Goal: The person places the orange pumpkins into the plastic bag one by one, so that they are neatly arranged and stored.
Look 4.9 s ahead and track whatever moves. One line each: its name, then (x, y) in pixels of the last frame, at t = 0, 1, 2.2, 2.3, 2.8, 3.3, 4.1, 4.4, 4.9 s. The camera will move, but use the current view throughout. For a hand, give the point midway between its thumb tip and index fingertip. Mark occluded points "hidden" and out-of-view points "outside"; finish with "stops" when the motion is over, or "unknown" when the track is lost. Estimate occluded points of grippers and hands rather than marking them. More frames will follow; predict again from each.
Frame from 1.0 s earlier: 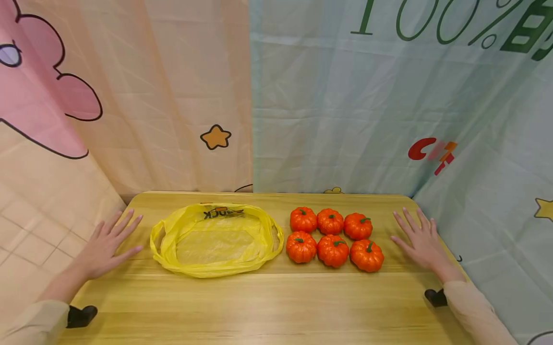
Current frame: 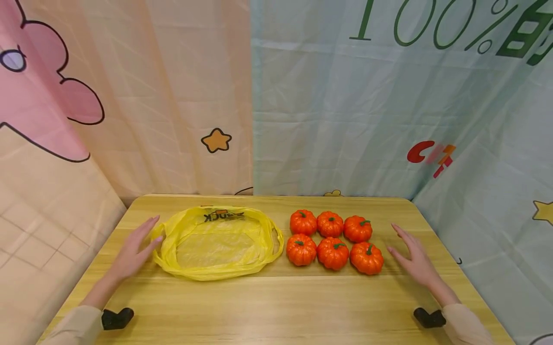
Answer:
small orange pumpkin: (367, 259) (367, 259) (366, 258) (366, 258) (367, 257) (366, 258) (369, 252) (369, 248) (365, 238)
left hand: (155, 228) (165, 235) (169, 241) stops
right hand: (390, 237) (380, 247) (367, 255) (367, 255) (366, 256) (366, 257) (369, 251) (368, 248) (363, 237)

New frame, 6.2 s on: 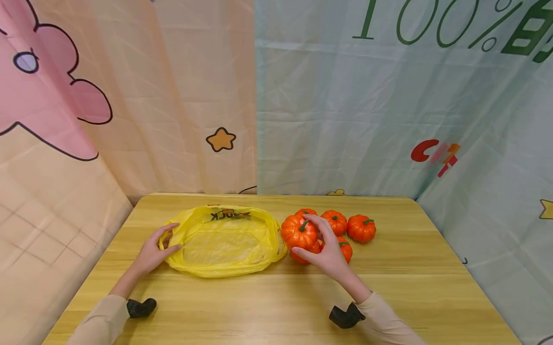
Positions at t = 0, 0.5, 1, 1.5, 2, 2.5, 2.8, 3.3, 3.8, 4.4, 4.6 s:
small orange pumpkin: (299, 233) (269, 245) (247, 243) (229, 234) (218, 229) (208, 224) (207, 223) (204, 224) (200, 225) stops
right hand: (296, 233) (265, 246) (242, 243) (222, 234) (210, 229) (202, 224) (200, 223) (199, 224) stops

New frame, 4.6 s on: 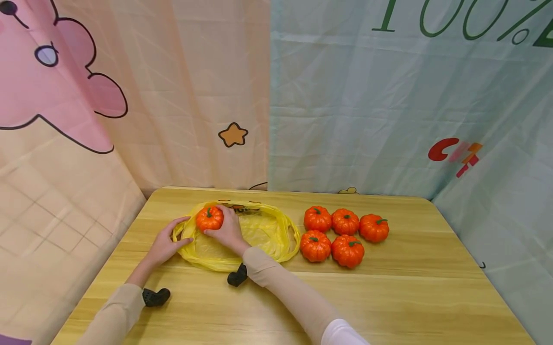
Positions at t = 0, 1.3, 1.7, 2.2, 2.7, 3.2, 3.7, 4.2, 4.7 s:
right hand: (207, 219) (213, 215) (219, 213) (236, 213) (261, 212) (300, 214) (338, 218) (369, 218) (380, 221)

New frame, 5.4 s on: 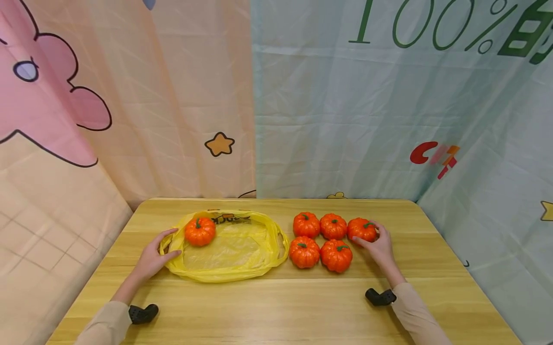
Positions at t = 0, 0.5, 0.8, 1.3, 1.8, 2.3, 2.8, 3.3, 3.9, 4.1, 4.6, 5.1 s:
small orange pumpkin: (362, 231) (361, 231) (362, 231) (362, 221) (351, 215) (321, 217) (291, 219) (265, 226) (246, 234) (239, 232) (230, 230) (230, 230)
right hand: (363, 230) (362, 230) (362, 230) (363, 219) (352, 214) (321, 219) (291, 218) (263, 226) (241, 233) (235, 233) (225, 231) (226, 231)

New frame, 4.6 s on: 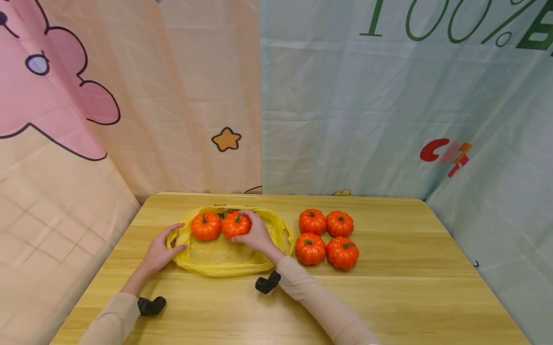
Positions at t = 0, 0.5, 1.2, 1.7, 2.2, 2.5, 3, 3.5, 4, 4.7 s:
right hand: (231, 227) (231, 226) (233, 225) (238, 227) (240, 225) (249, 224) (269, 225) (292, 226) (317, 225) (345, 238)

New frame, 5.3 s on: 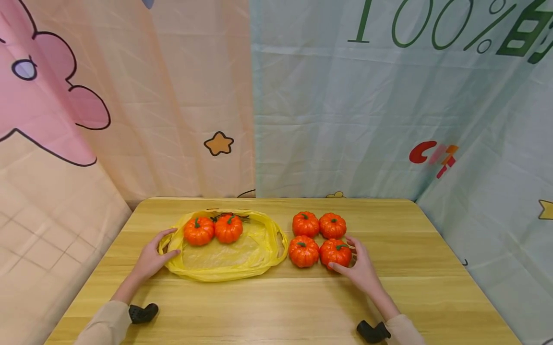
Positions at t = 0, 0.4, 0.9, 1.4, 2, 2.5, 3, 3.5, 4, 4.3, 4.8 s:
small orange pumpkin: (335, 254) (335, 254) (336, 254) (336, 255) (340, 252) (340, 248) (328, 244) (304, 243) (283, 239) (274, 240) (259, 237)
right hand: (336, 251) (335, 252) (334, 253) (335, 254) (339, 252) (338, 247) (325, 243) (301, 241) (280, 240) (270, 241) (255, 238)

